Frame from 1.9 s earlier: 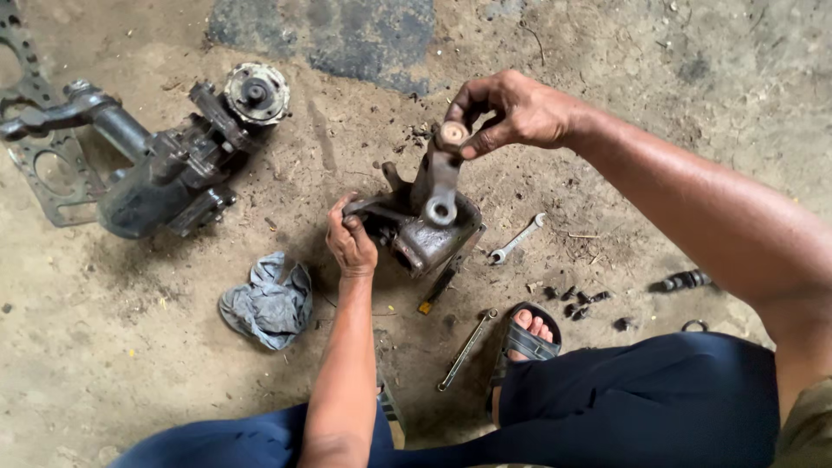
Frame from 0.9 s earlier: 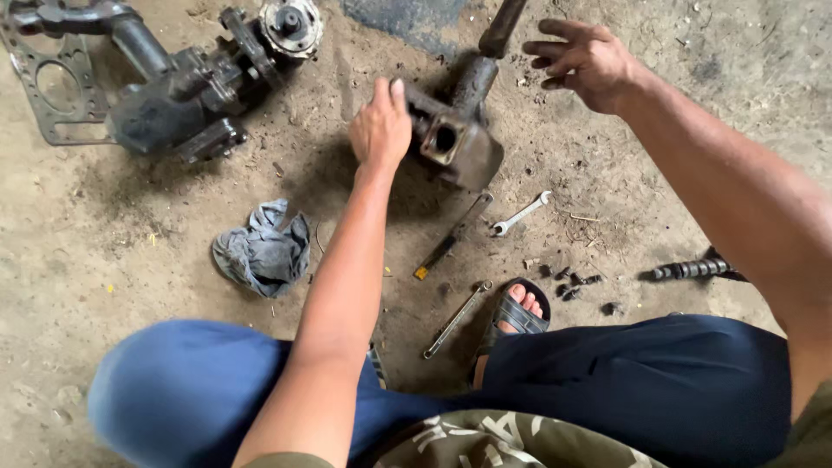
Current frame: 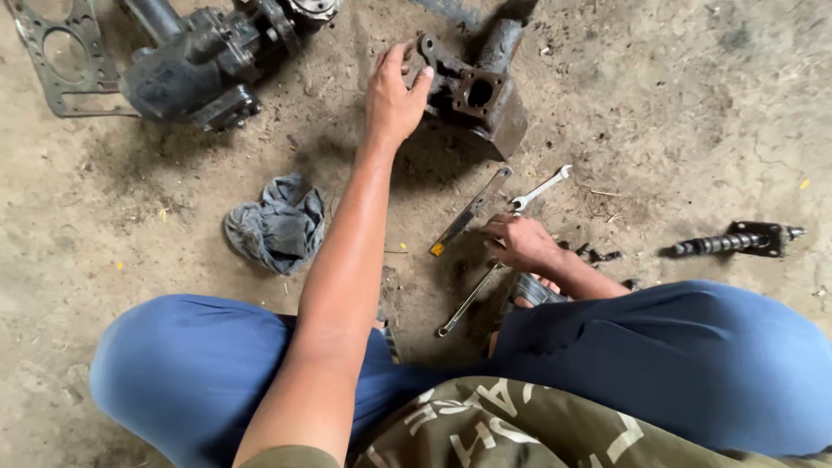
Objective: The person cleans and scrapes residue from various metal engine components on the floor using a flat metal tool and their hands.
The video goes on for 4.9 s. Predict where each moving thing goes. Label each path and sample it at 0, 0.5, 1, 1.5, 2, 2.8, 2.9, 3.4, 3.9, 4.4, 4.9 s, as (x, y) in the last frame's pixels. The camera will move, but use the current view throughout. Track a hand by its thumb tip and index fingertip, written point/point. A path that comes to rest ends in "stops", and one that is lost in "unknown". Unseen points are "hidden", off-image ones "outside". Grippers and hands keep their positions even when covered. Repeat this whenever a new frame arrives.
rusty metal gearbox housing with lever arm: (484, 91) (498, 75) (484, 89) (498, 83) (488, 79) (497, 78) (498, 76) (496, 80) (505, 96) (507, 84) (509, 88)
flat metal scraper with yellow tip: (469, 212) (480, 194) (535, 160) (591, 144) (658, 43) (508, 9) (508, 13) (514, 8) (506, 35) (512, 20) (473, 35)
left hand: (426, 70)/(410, 46) (415, 63)/(411, 63) (419, 75)/(416, 64) (426, 69)/(419, 58) (414, 72)/(408, 67) (430, 78)/(416, 85) (431, 80)/(416, 86) (433, 81)/(416, 87) (436, 81)/(419, 85) (437, 83)/(421, 86) (439, 85)/(420, 93)
right hand: (488, 246)/(479, 228) (482, 228)/(459, 210) (529, 179)/(518, 165) (577, 149)/(578, 145) (661, 90)/(644, 60) outside outside (520, 22)/outside (512, 12)/outside outside (482, 6)/outside

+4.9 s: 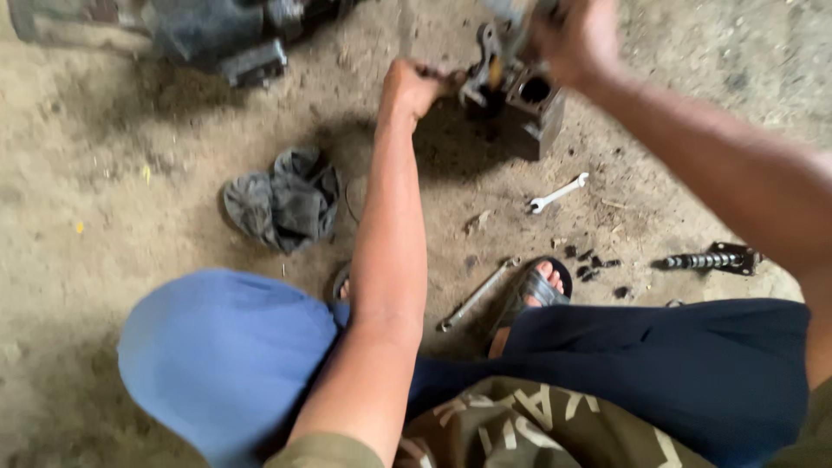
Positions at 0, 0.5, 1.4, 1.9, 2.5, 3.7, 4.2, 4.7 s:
rusty metal gearbox housing with lever arm: (530, 94) (527, 98) (524, 91) (523, 102) (522, 105) (521, 110) (524, 111) (541, 88)
flat metal scraper with yellow tip: (520, 32) (528, 48) (507, 6) (508, 33) (498, 31) (496, 33) (492, 41) (504, 35)
right hand: (531, 6)/(534, 1) (512, 66)/(509, 68) (493, 37)/(494, 30) (501, 45)/(504, 41) (495, 46)/(492, 44) (492, 57)/(494, 53) (498, 43)/(504, 41) (504, 70)/(509, 69)

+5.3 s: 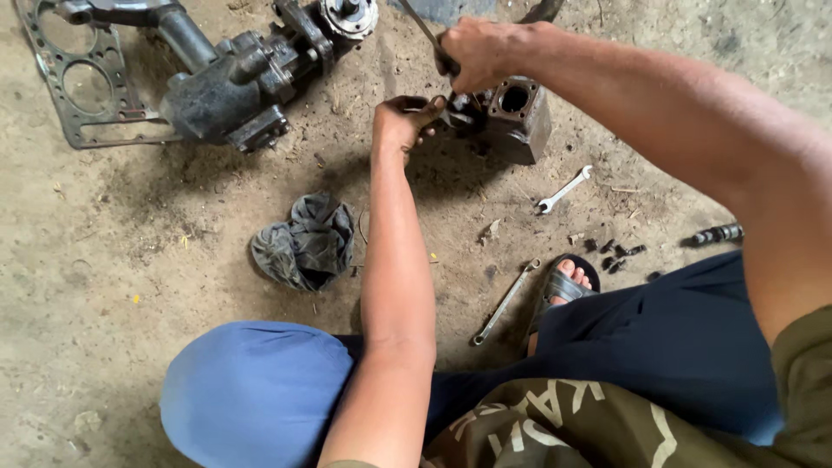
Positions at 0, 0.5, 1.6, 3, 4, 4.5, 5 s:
rusty metal gearbox housing with lever arm: (514, 104) (513, 109) (514, 107) (495, 111) (491, 116) (484, 126) (486, 115)
flat metal scraper with yellow tip: (439, 55) (444, 58) (456, 48) (587, 7) (575, 24) (530, 66) (548, 87)
left hand: (442, 103)/(427, 104) (443, 105)/(431, 107) (445, 100)/(430, 103) (434, 68)/(411, 62) (448, 61)/(421, 51) (445, 63)/(423, 56) (443, 67)/(420, 58)
right hand: (469, 74)/(466, 74) (454, 83)/(459, 65) (465, 72)/(478, 46) (552, 35)/(562, 8) (520, 53)/(537, 55) (506, 73)/(515, 76) (511, 106)/(525, 114)

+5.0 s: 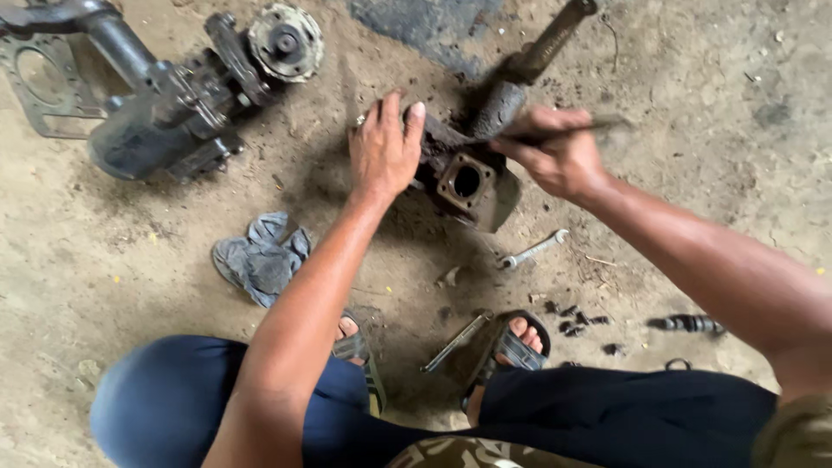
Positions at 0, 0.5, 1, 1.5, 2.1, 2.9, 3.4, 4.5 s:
flat metal scraper with yellow tip: (549, 133) (609, 67) (610, 58) (621, 57) (617, 57) (588, 78) (585, 72) (571, 121)
right hand: (500, 152)/(518, 160) (571, 78)/(581, 78) (578, 57)/(590, 63) (588, 62)/(591, 65) (580, 69)/(600, 69) (545, 94)/(550, 96) (542, 89)/(544, 93) (533, 131)/(532, 133)

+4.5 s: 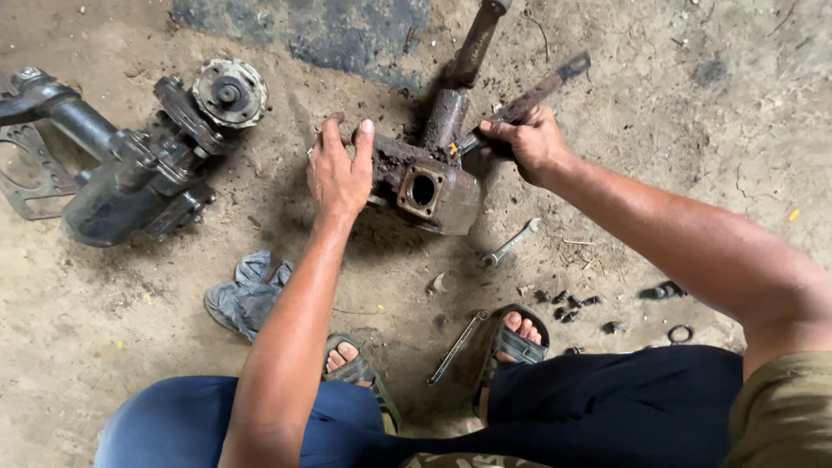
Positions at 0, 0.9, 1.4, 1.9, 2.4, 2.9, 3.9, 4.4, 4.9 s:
flat metal scraper with yellow tip: (519, 105) (486, 60) (477, 69) (477, 72) (551, 88) (487, 89) (512, 63) (503, 73) (529, 62)
left hand: (366, 128)/(338, 117) (367, 121)/(338, 111) (367, 120)/(341, 109) (369, 119)/(339, 107) (371, 123)/(342, 111) (371, 118)/(343, 106) stops
right hand: (484, 123)/(483, 125) (477, 85)/(477, 76) (470, 93)/(472, 95) (468, 103)/(464, 107) (511, 118)/(509, 110) (488, 124)/(490, 120) (500, 76)/(498, 76) (503, 70)/(522, 57) (515, 70)/(513, 70)

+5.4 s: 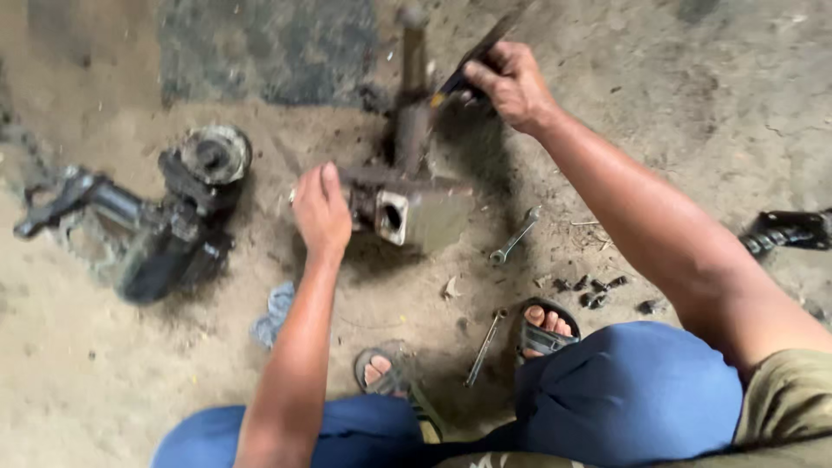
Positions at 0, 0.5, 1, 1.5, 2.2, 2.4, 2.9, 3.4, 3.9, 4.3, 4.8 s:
flat metal scraper with yellow tip: (480, 49) (472, 46) (479, 55) (457, 79) (454, 100) (452, 94) (466, 98) (488, 123) (510, 148) (515, 157) (487, 127)
right hand: (465, 55)/(460, 52) (471, 52)/(474, 58) (461, 73)/(455, 78) (446, 101)/(443, 105) (452, 119)/(453, 108) (450, 129)/(464, 109) (461, 136)/(462, 131) unknown

